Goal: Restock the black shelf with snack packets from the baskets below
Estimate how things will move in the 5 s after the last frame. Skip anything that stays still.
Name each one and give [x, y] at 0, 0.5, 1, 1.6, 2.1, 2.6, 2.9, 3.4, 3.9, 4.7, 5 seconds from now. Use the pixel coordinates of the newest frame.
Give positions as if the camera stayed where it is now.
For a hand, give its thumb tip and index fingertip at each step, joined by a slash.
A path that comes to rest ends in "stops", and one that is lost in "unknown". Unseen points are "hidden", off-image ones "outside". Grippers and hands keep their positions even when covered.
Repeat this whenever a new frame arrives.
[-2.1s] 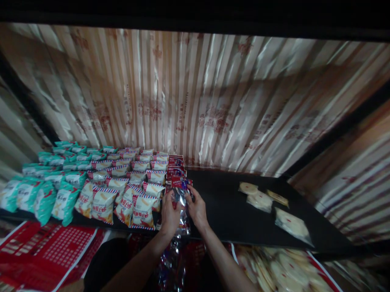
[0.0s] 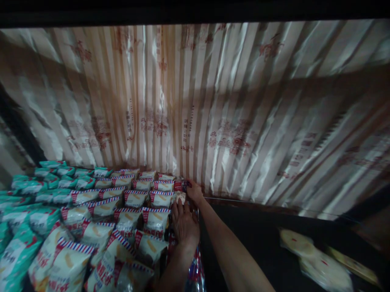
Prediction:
left hand: [189, 214]/[187, 202] [189, 213]/[188, 203] [189, 215]/[185, 202] [194, 252]/[194, 232] outside outside outside unknown
right hand: [189, 188]/[186, 179] [180, 189]/[178, 186] [182, 189]/[180, 185] [195, 213]/[188, 210] [205, 278]/[197, 267] outside outside outside outside outside outside

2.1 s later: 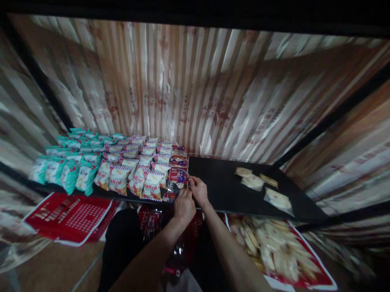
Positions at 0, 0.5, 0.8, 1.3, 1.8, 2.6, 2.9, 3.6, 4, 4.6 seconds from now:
red and silver snack packet: hidden hidden hidden [171, 234] [171, 233] [169, 230] [167, 233] [176, 229] [187, 207] [192, 181]
left hand: [189, 198]/[192, 194] [183, 242]/[187, 245] [171, 241]/[176, 236] unknown
right hand: [192, 179]/[188, 178] [189, 220]/[185, 216] [181, 225]/[178, 223] [175, 240]/[177, 225] [175, 234]/[172, 226] [176, 234]/[172, 232] [170, 238]/[168, 235] [183, 219]/[178, 214] [195, 201]/[193, 197] [198, 180]/[198, 178]

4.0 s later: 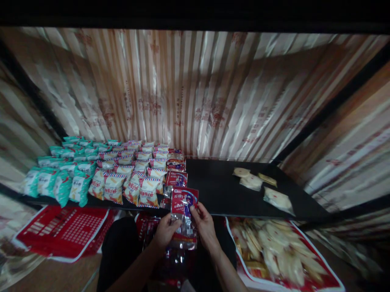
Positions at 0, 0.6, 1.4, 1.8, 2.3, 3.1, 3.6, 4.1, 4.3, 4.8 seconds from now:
red and silver snack packet: [184, 214] [188, 186] [179, 163] [178, 162] [175, 161] [176, 157] [175, 156] [176, 160] stops
left hand: [183, 221]/[182, 218] [184, 190]/[184, 188] [179, 176]/[179, 168] [177, 175]/[179, 167] [177, 176]/[177, 168] [180, 178]/[178, 170] [180, 177]/[179, 170] [182, 184]/[183, 177] [183, 190]/[185, 186] [186, 235]/[193, 231]
right hand: [192, 207]/[190, 202] [194, 184]/[195, 181] [186, 160]/[185, 159] [185, 158]/[187, 153] [181, 158]/[178, 155] [171, 160]/[171, 155] [172, 158]/[171, 154] [180, 164]/[178, 163] [184, 171]/[181, 169] [195, 213]/[191, 205]

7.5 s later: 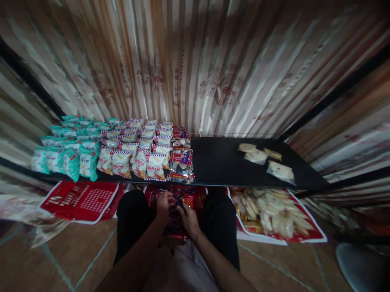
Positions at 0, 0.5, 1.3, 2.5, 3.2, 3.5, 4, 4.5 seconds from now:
red and silver snack packet: [174, 208] [188, 202] [194, 175] [184, 150] stops
left hand: [169, 191]/[172, 195] [183, 199]/[181, 203] [185, 174]/[186, 176] [183, 161]/[183, 155] [183, 167]/[184, 157] [186, 168]/[185, 159] stops
right hand: [178, 206]/[175, 204] [193, 199]/[188, 199] [200, 180]/[198, 179] [190, 153]/[189, 150] [180, 146]/[181, 139] [177, 147]/[179, 139] [177, 146]/[179, 138] [189, 150]/[190, 144]

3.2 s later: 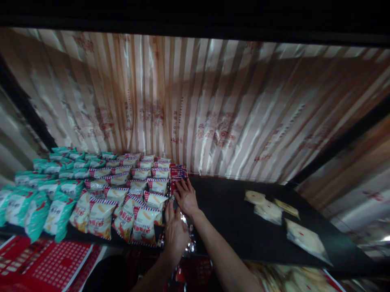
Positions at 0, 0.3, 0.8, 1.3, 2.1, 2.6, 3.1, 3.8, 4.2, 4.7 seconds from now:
left hand: [178, 224]/[179, 208] [181, 226]/[181, 210] [181, 224]/[181, 210] [183, 230]/[183, 215] outside unknown
right hand: [175, 192]/[176, 182] [172, 192]/[175, 182] [172, 191]/[175, 180] [186, 199]/[187, 191] [195, 284]/[192, 272] outside/[162, 283] unknown

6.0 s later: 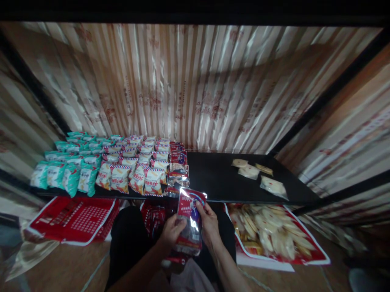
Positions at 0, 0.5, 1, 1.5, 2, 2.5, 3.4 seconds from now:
red and silver snack packet: [190, 221] [187, 186] [180, 178] [180, 178] [178, 175] [182, 177] [183, 177]
left hand: [187, 220]/[188, 218] [183, 197]/[181, 200] [175, 190]/[170, 183] [172, 195]/[171, 186] [181, 187]/[184, 180] [181, 174]/[179, 167] [181, 174]/[178, 167]
right hand: [197, 203]/[196, 200] [194, 174]/[195, 174] [187, 169]/[191, 163] [185, 171]/[192, 163] [184, 172]/[188, 164] [186, 169]/[190, 165] [187, 167]/[190, 164]

